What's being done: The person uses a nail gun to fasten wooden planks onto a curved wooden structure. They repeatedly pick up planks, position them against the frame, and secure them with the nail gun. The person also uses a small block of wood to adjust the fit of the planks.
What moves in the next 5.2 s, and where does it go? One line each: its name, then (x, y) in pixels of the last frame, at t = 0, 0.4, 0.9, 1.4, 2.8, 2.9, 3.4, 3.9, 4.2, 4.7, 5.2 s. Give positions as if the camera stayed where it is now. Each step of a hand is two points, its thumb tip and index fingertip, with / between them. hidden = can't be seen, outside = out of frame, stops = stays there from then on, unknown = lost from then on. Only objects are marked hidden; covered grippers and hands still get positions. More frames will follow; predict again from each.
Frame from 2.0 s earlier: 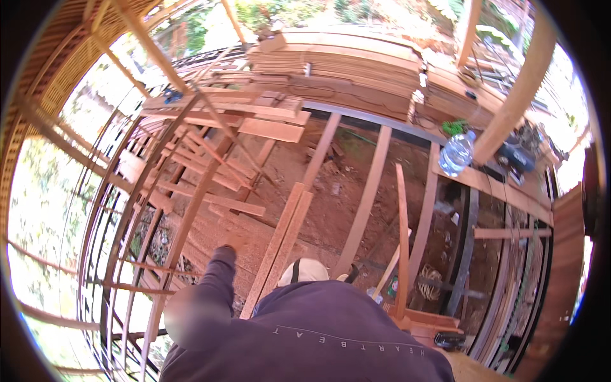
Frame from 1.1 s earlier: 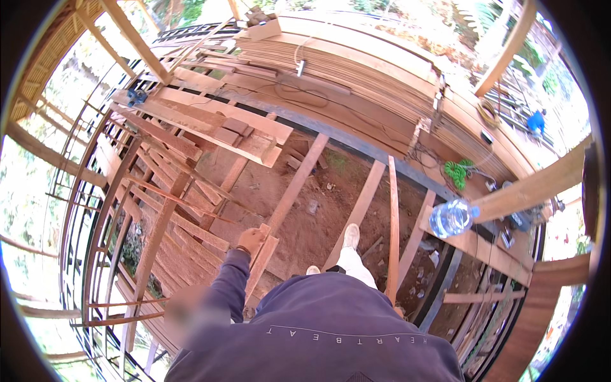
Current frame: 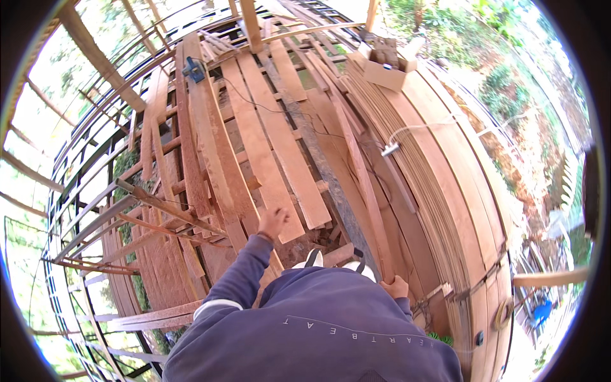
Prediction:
long narrow wooden plank: (366, 186) (293, 119) (280, 106) (218, 75) (197, 81) (196, 81) (185, 62) (186, 76) (196, 87) (202, 87) (199, 77)
blue corded electric planer: (194, 70) (194, 70) (194, 70) (194, 70) (194, 70) (194, 70) (194, 68) (198, 72) (224, 59) (254, 48) (205, 48)
left hand: (288, 211)/(289, 215) (336, 155)/(336, 157) (277, 107)/(278, 106) (199, 88)/(199, 88) (196, 98)/(197, 97) (197, 103)/(197, 103) (198, 64)/(191, 69) (196, 65)/(197, 67) (227, 53)/(226, 55) (256, 41)/(255, 45) (214, 42)/(214, 41)
right hand: (381, 282)/(392, 283) (393, 203)/(402, 198) (346, 91)/(343, 78) (284, 39)/(283, 38) (191, 37)/(189, 39) (190, 40)/(188, 41) (182, 49)/(181, 50) (182, 57)/(181, 57) (194, 62)/(192, 62) (204, 63)/(198, 69) (202, 45)/(198, 54)

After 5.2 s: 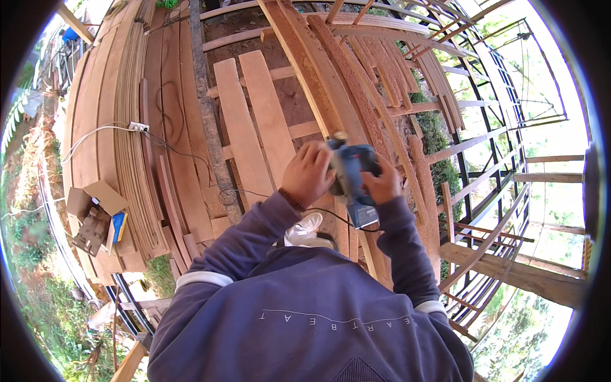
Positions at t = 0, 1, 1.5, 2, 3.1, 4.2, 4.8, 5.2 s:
blue corded electric planer: (354, 177) (359, 223) (341, 219) (389, 197) (375, 198) (337, 97) (383, 230) (361, 156)
left hand: (334, 170)/(330, 154) (350, 209)/(339, 190) (310, 207)/(323, 192) (313, 235)/(328, 216) (260, 231)/(253, 232) (237, 199)/(233, 202) (270, 221)/(269, 217) (258, 211)/(253, 211)
right hand: (363, 175)/(367, 158) (366, 232)/(379, 220) (337, 239)/(348, 222) (402, 219)/(422, 205) (383, 204)/(384, 191) (341, 82)/(342, 74) (391, 242)/(391, 229) (367, 158)/(366, 144)

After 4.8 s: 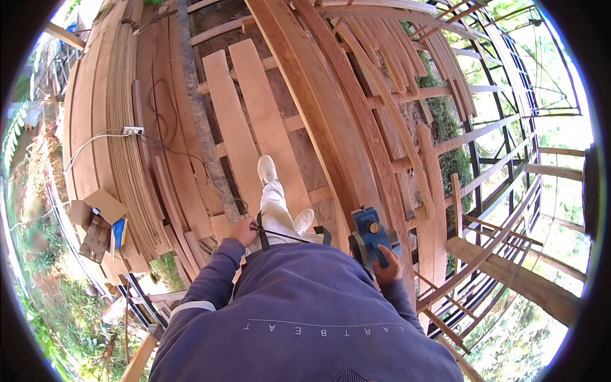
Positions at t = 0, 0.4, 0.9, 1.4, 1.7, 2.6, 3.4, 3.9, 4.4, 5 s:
blue corded electric planer: (374, 243) (349, 160) (297, 51) (357, 169) (378, 265) (327, 112) (373, 193) (366, 214) (296, 53) (370, 106)
left hand: (256, 231)/(255, 226) (244, 220)/(240, 220) (228, 203)/(225, 207) (234, 218)/(231, 217) (273, 238)/(270, 232) (234, 185)/(230, 185) (248, 207)/(247, 202) (253, 208)/(249, 203) (214, 164)/(211, 167) (238, 107)/(241, 99)
right hand: (379, 261)/(380, 247) (355, 171)/(354, 154) (298, 36)/(300, 29) (370, 177)/(370, 160) (384, 282)/(385, 268) (335, 118)/(335, 105) (387, 201)/(389, 188) (373, 230)/(374, 214) (299, 48)/(301, 40) (387, 112)/(396, 112)

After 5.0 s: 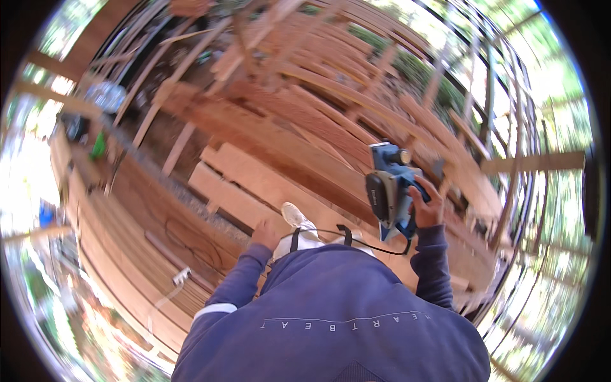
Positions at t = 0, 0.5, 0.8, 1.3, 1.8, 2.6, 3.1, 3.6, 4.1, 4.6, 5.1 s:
long narrow wooden plank: (320, 167) (369, 208) (374, 203) (367, 128) (382, 130) (92, 78) (32, 102) (277, 91) (330, 234) (260, 230) (184, 172)
blue corded electric planer: (393, 189) (429, 320) (420, 302) (426, 213) (391, 204) (393, 209) (394, 220) (394, 215) (394, 244) hidden hidden
left hand: (276, 232)/(272, 223) (333, 188)/(335, 183) (343, 192)/(341, 180) (327, 135)/(312, 118) (320, 126)/(315, 115) unknown
right hand: (411, 189)/(414, 178) (439, 322)/(443, 322) (424, 304)/(429, 301) (430, 225)/(434, 215) (403, 214)/(403, 202) (402, 224)/(402, 212) (398, 233)/(397, 221) (401, 225)/(398, 214) (404, 254)/(399, 240) (350, 240)/(349, 216) (249, 201)/(256, 187)

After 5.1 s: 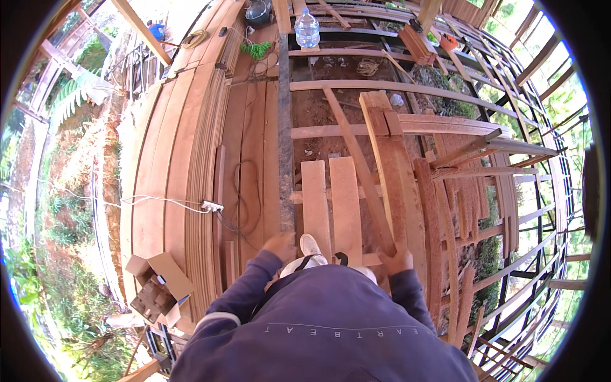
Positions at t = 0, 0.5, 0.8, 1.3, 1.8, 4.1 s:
long narrow wooden plank: (368, 186) (367, 130) (370, 88) (383, 65) (385, 35) outside
left hand: (294, 249)/(293, 236) (282, 215)/(279, 213) (273, 172)/(270, 173) (263, 151)/(261, 155) (281, 52)/(282, 53) outside
right hand: (381, 254)/(391, 249) (371, 202)/(383, 202) (373, 150)/(387, 148) (378, 106)/(388, 113) (374, 59)/(381, 67) outside

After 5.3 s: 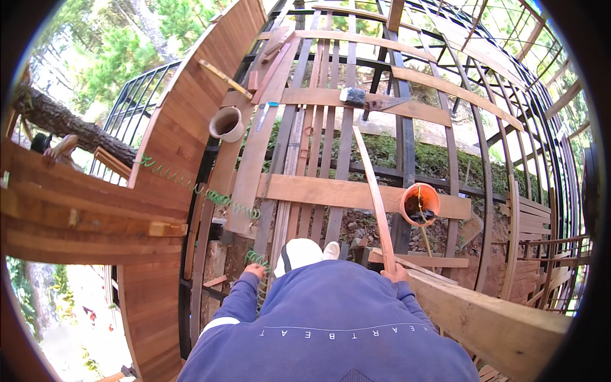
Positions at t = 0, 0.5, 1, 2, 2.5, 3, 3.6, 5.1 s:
long narrow wooden plank: (377, 201) (379, 129) (368, 84) (320, 12) outside outside outside outside
left hand: (265, 267)/(264, 269) (270, 204)/(271, 207) (285, 115)/(285, 119) (252, 83)/(253, 86) (265, 6)/(266, 8) outside outside outside
right hand: (382, 271)/(391, 268) (388, 191)/(397, 190) (384, 135)/(392, 136) (332, 30)/(337, 31) (314, 11)/(319, 9) outside outside outside

